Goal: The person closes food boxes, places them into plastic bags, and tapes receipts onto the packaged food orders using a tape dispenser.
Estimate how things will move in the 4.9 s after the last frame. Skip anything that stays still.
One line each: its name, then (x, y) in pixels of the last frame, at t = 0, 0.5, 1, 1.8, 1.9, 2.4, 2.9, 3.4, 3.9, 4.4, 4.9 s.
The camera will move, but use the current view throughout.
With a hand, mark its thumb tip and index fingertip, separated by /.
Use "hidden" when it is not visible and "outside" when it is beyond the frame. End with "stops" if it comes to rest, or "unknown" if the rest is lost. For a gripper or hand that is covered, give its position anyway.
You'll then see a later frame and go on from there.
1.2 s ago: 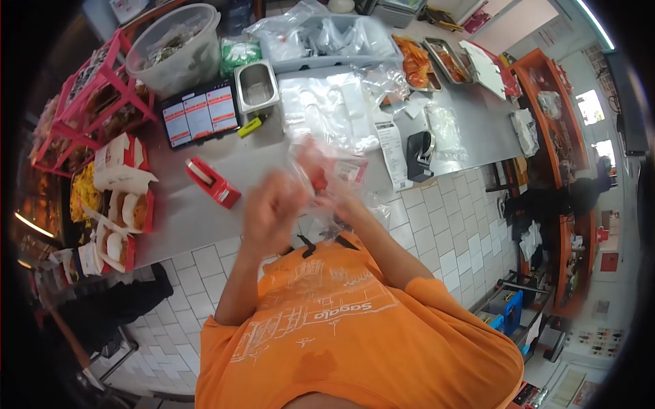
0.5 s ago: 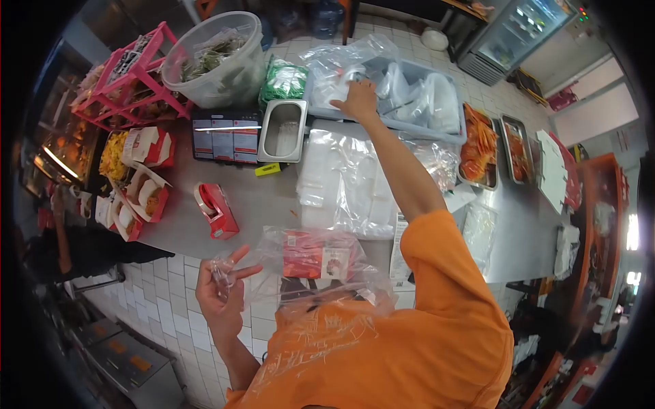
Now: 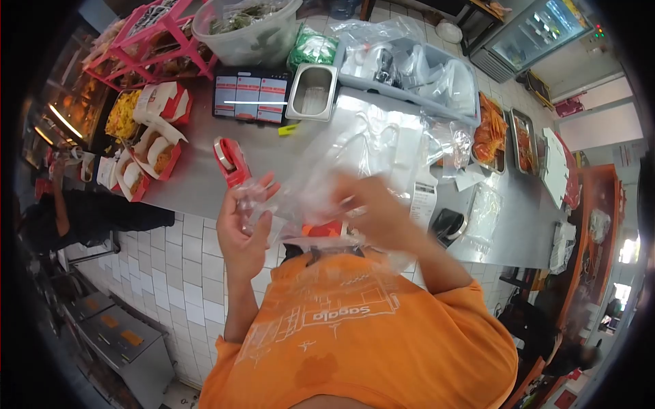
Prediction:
red and white food box: (325, 223) (323, 224) (340, 214) (340, 208) (357, 209) (343, 198) (326, 215) (324, 214) (329, 220) (316, 208) (319, 209)
clear plastic bag: (299, 210) (302, 226) (310, 219) (297, 216) (308, 209) (298, 189) (291, 197) (296, 213) (307, 220) (304, 230) (304, 234)
left hand: (271, 214)/(262, 192) (257, 226)/(257, 196) (333, 235)/(336, 210) (311, 218)/(315, 215) (311, 213)/(316, 213) (291, 189)/(297, 180) (281, 189)/(282, 180) (301, 212)/(300, 207) (321, 229)/(323, 208) (300, 237)/(306, 233) (301, 239)/(308, 234)
right hand: (326, 198)/(332, 195) (366, 258)/(381, 242) (302, 244)/(304, 214) (326, 258)/(319, 242) (328, 251)/(320, 237) (337, 208)/(345, 184) (318, 134)/(320, 133) (305, 92)/(308, 93) (317, 105)/(316, 109) (322, 220)/(324, 216) (315, 223)/(313, 219)

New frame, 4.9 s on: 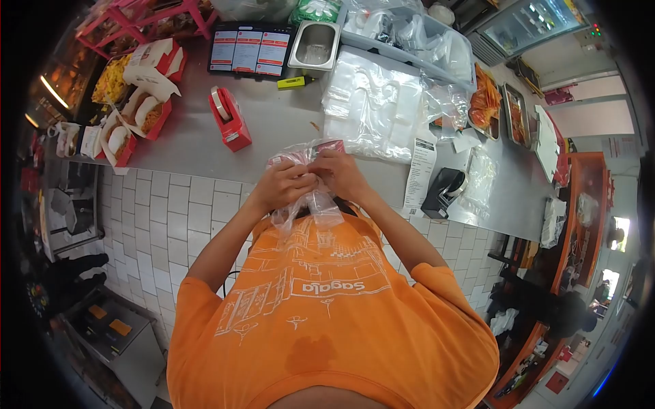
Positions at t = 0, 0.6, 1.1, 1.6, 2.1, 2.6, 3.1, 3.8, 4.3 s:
clear plastic bag: (305, 184) (297, 157) (297, 155) (296, 156) (297, 152) (293, 165) (293, 165) (293, 165) (286, 171)
white paper receipt: (420, 177) (420, 177) (420, 177) (420, 177) (420, 177) (420, 177) (417, 175) (383, 181) (306, 196)
left hand: (304, 186)/(312, 180) (300, 175)/(306, 167) (305, 167)/(304, 162) (303, 169)/(303, 164) (304, 171)/(306, 166) (377, 228)/(382, 227) (430, 221)/(425, 221) (372, 185)/(369, 186) (278, 192)/(262, 183)
right hand: (318, 169)/(316, 165) (309, 168)/(311, 163) (314, 164)/(315, 158) (314, 163)/(315, 158) (317, 165)/(321, 161) (458, 208)/(451, 210) (422, 240)/(415, 246) (404, 186)/(406, 189) (333, 178)/(350, 167)

